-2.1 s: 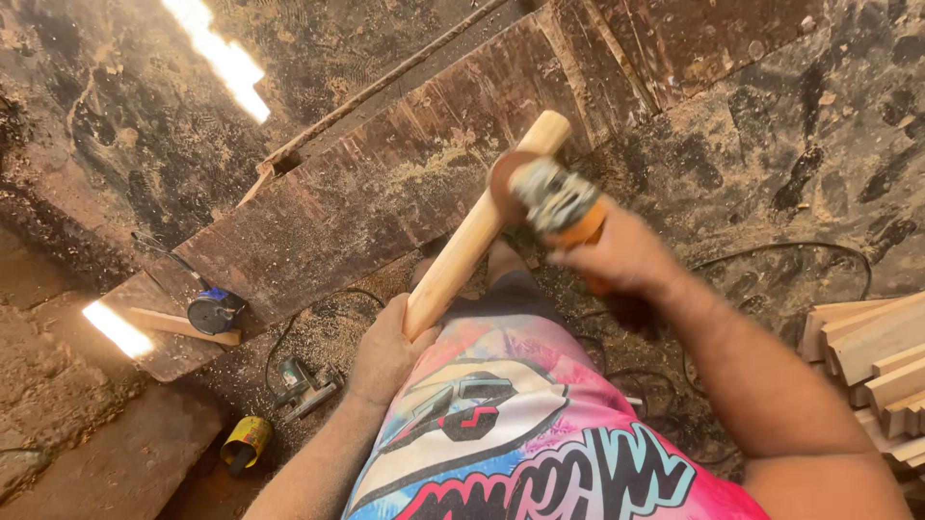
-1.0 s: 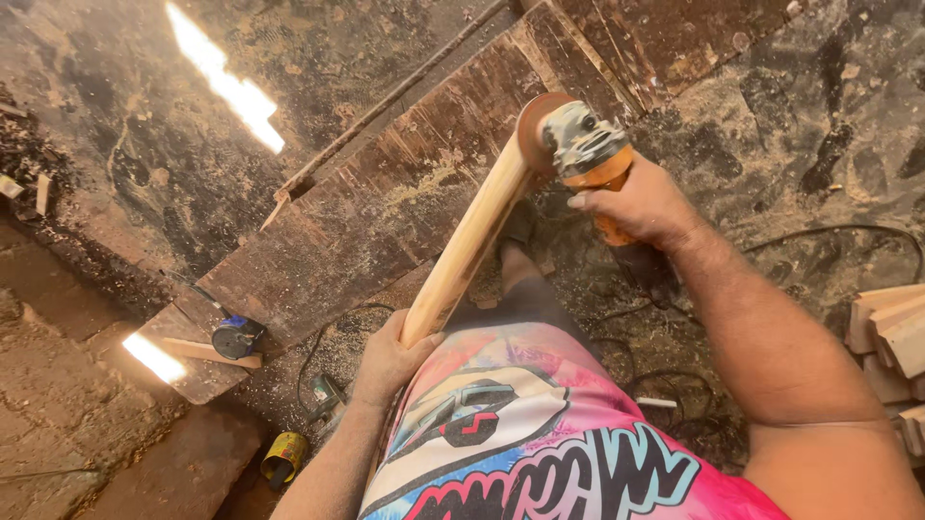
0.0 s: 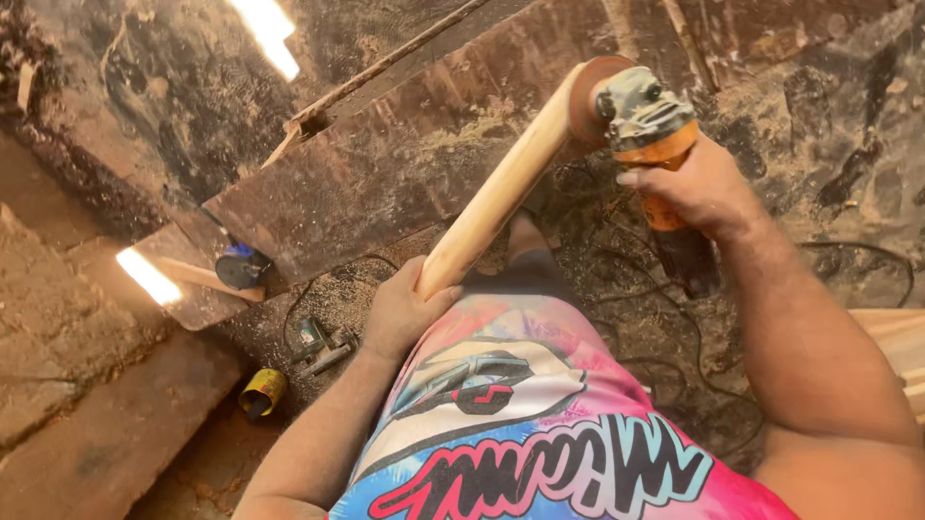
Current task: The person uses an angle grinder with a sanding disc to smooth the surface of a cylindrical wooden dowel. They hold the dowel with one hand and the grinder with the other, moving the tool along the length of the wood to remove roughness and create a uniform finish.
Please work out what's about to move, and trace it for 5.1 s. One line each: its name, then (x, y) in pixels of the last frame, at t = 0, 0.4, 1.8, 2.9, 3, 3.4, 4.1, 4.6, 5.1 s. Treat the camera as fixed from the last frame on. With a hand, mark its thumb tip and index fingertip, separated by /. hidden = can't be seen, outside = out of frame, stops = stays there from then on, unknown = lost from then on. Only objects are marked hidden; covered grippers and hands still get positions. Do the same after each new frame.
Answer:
light wooden dowel: (506, 183) (515, 176) (505, 199) (507, 188) (506, 193) (511, 190) (502, 195) (495, 204) (503, 201)
orange angle grinder with sanding disc: (658, 156) (560, 269) (653, 165) (580, 252) (573, 253) (605, 212) (601, 203) (630, 170) (644, 170)
left hand: (458, 293)/(439, 267) (461, 285)/(439, 261) (443, 303)/(434, 270) (451, 305)/(436, 268) (452, 303)/(438, 267) (457, 301)/(430, 265) (451, 304)/(432, 272) stops
right hand: (623, 192)/(632, 158) (546, 296)/(552, 246) (614, 201)/(622, 162) (560, 284)/(582, 232) (557, 287)/(569, 229) (577, 247)/(592, 198) (573, 237)/(593, 186) (594, 199)/(614, 153) (609, 199)/(627, 164)

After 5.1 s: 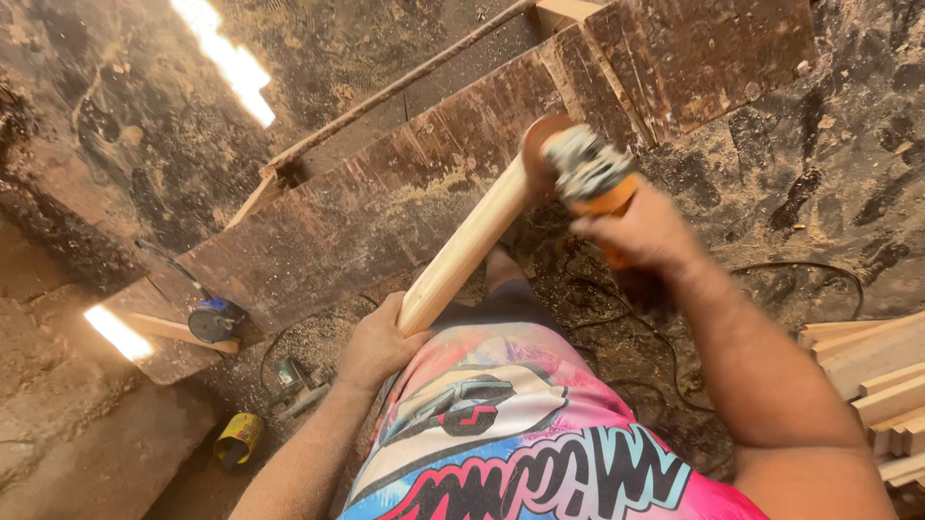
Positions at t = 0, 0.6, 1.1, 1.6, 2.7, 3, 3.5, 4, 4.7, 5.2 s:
light wooden dowel: (478, 230) (491, 221) (480, 232) (475, 237) (490, 211) (486, 222) (492, 218) (492, 216) (494, 211) (494, 204)
orange angle grinder with sanding disc: (606, 201) (628, 192) (612, 202) (618, 213) (534, 298) (629, 202) (603, 218) (576, 229) (642, 178) (558, 260)
left hand: (433, 334)/(413, 300) (426, 321)/(406, 303) (417, 327)/(400, 293) (420, 331)/(407, 303) (436, 328)/(409, 300) (427, 319)/(413, 281) (411, 306)/(402, 265) (403, 308)/(404, 261) (401, 307)/(407, 258) (413, 303)/(410, 250)
right hand: (575, 228)/(591, 194) (588, 224)/(598, 191) (577, 233)/(591, 195) (585, 234)/(594, 196) (531, 327)/(534, 275) (599, 221)/(609, 194) (572, 244)/(580, 209) (549, 258)/(569, 211) (614, 199)/(622, 172) (529, 289)/(537, 237)

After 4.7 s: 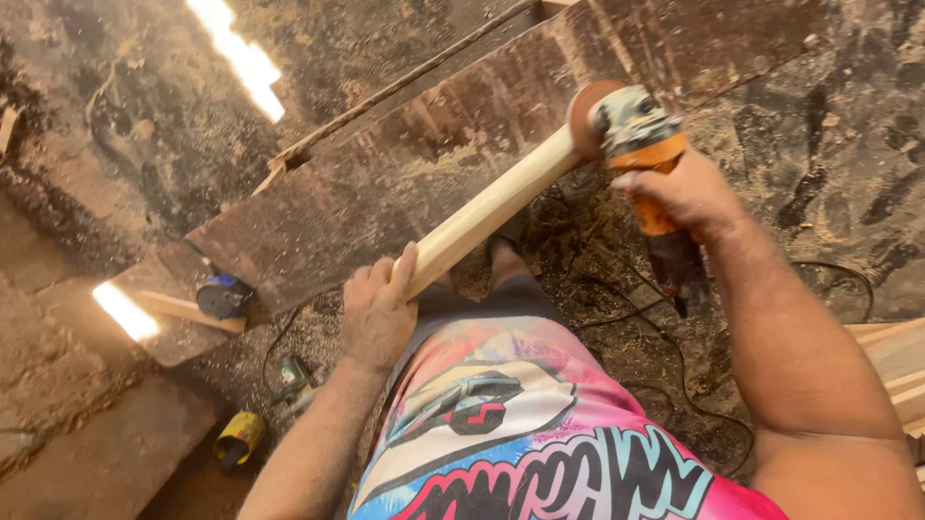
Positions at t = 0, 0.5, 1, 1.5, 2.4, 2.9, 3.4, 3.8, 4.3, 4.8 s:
light wooden dowel: (499, 199) (498, 192) (504, 185) (502, 194) (477, 203) (473, 182) (435, 183) (508, 208) (438, 265) (429, 229)
orange angle grinder with sanding disc: (649, 163) (564, 247) (535, 271) (586, 221) (597, 189) (661, 266) (657, 288) (662, 277) (658, 265) (638, 248)
left hand: (405, 298)/(411, 247) (417, 292)/(414, 240) (425, 285)/(412, 258) (419, 285)/(411, 255) (428, 319)/(427, 296) (398, 252)/(381, 219) (462, 188)/(477, 132) (506, 239)/(512, 176) (452, 270)/(365, 215) (370, 329)/(359, 289)
right hand: (621, 184)/(628, 159) (535, 276)/(542, 224) (521, 308)/(533, 256) (559, 250)/(565, 209) (568, 221)/(581, 178) (662, 268)/(649, 240) (666, 293)/(640, 273) (674, 282)/(643, 260) (662, 272)/(648, 240) (629, 255)/(626, 223)

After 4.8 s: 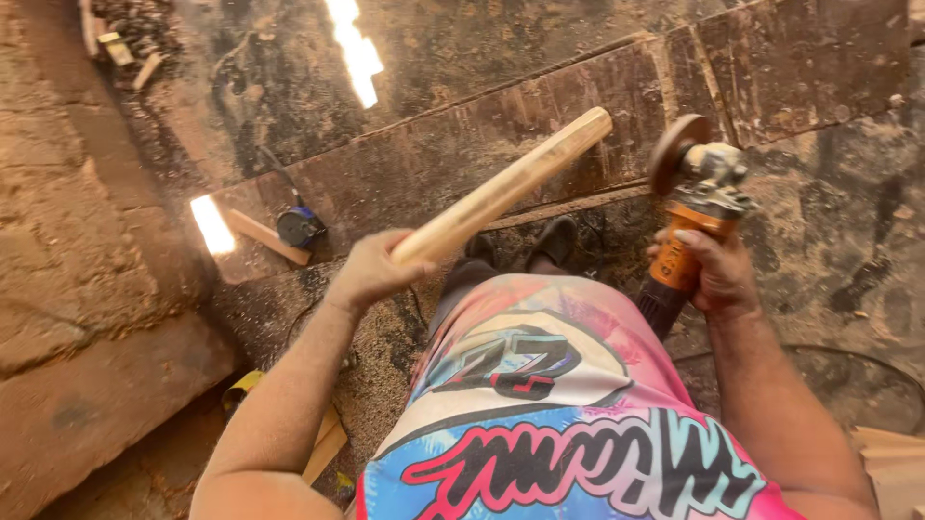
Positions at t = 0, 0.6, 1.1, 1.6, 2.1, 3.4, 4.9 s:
light wooden dowel: (500, 189) (595, 156) (589, 155) (565, 174) (555, 183) (566, 178) (564, 167)
orange angle grinder with sanding disc: (691, 231) (657, 258) (628, 247) (726, 157) (692, 170) (619, 234) (667, 183)
left hand: (431, 270)/(421, 238) (525, 239)/(517, 212) (517, 239)/(514, 211) (487, 263)/(482, 235) (491, 273)/(486, 246) (501, 274)/(495, 242) (495, 254)/(484, 213)
right hand: (683, 234)/(680, 210) (642, 261)/(642, 245) (603, 264)/(611, 226) (693, 162)/(700, 149) (663, 188)/(673, 165) (598, 266)/(605, 224) (641, 204)/(636, 179)

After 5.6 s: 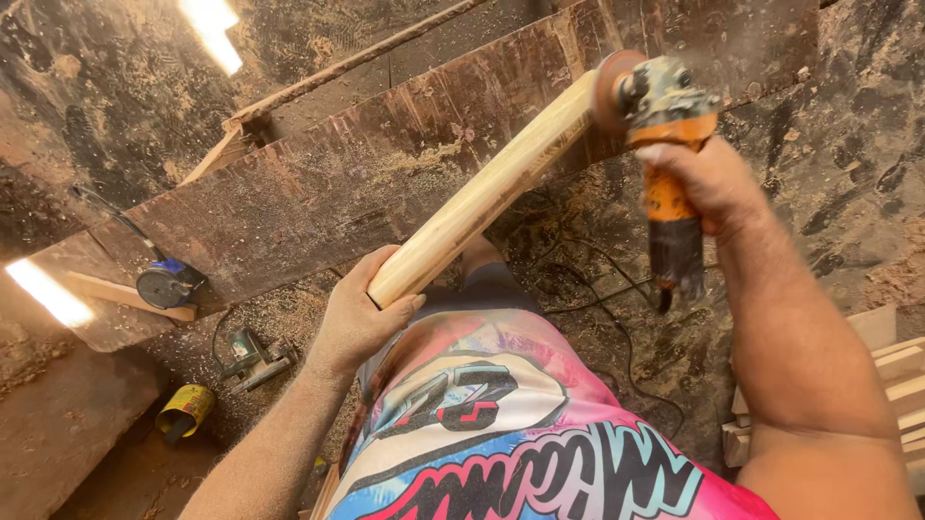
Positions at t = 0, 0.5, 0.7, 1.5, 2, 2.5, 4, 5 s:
light wooden dowel: (493, 188) (482, 195) (492, 190) (495, 193) (488, 200) (478, 196) (494, 168) (486, 172)
orange angle grinder with sanding disc: (671, 152) (627, 177) (679, 140) (682, 141) (630, 179) (553, 248) (544, 268) (537, 273)
right hand: (639, 158)/(645, 136) (598, 202)/(597, 167) (654, 137)/(655, 118) (649, 144)/(658, 127) (601, 205)/(604, 172) (540, 275)/(538, 213) (521, 304)/(515, 244) (518, 310)/(524, 254)

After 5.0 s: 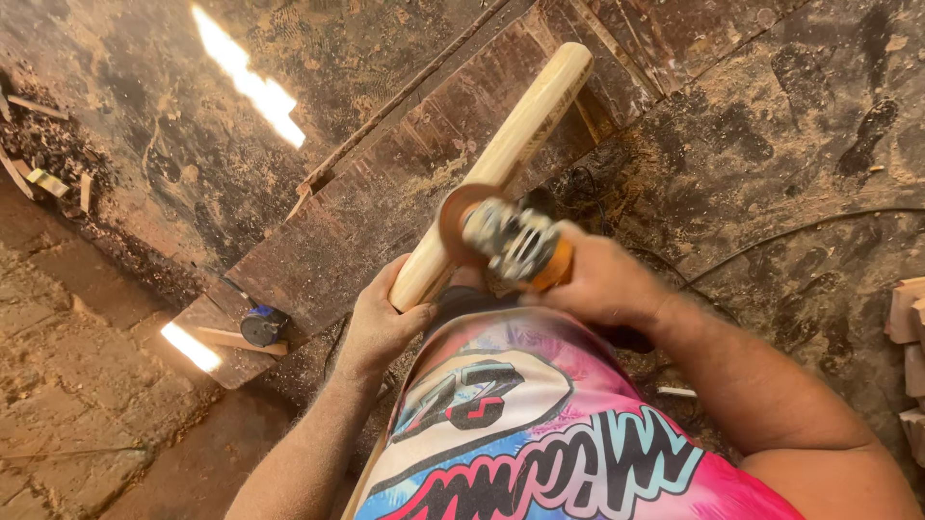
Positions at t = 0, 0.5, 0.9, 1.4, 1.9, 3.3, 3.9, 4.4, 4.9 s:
light wooden dowel: (491, 178) (488, 178) (484, 171) (489, 167) (483, 182) (460, 188) (468, 151) (486, 149) (492, 144)
orange angle grinder with sanding disc: (549, 266) (620, 167) (565, 234) (609, 171) (626, 153) (676, 196) (625, 180) (611, 202) (543, 233)
left hand: (430, 310)/(419, 256) (427, 313)/(423, 260) (422, 307)/(416, 259) (427, 291)/(412, 244) (417, 301)/(412, 256) (369, 280)/(372, 221) (339, 173)/(348, 143) (340, 175)/(354, 147) (340, 172)/(351, 159)
right hand: (530, 303)/(538, 250) (589, 189)/(593, 150) (533, 267)/(540, 211) (576, 198)/(579, 159) (595, 178)/(599, 141) (679, 197)/(660, 181) (610, 180)/(607, 164) (580, 215)/(581, 179) (522, 255)/(527, 206)

